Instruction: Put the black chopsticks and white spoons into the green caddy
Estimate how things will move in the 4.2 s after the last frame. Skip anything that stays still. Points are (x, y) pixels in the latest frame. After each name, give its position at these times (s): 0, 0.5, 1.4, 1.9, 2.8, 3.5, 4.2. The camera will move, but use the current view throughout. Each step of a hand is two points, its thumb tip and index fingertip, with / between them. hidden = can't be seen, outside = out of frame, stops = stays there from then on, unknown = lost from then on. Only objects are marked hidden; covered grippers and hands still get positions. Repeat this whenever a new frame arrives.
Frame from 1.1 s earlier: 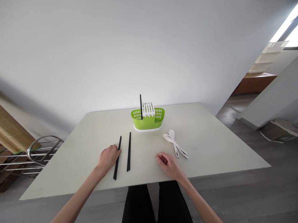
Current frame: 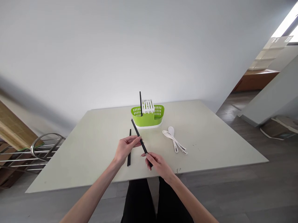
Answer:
pair of black chopsticks: (141, 142) (134, 126) (138, 105) stops
pair of black chopsticks: (129, 147) (129, 147) (129, 147) (129, 147) (131, 148) (118, 99) (135, 104)
left hand: (141, 137)/(141, 138) (132, 121)/(132, 123) (138, 104)/(136, 105) (130, 139)/(126, 140) (132, 150)/(132, 149) (118, 96)/(117, 97) (135, 102)/(133, 104)
right hand: (147, 154)/(140, 157) (154, 151)/(150, 147) (155, 150)/(153, 149) (156, 151)/(154, 151) (135, 168)/(129, 169) (160, 149)/(159, 146) (159, 151)/(156, 149)

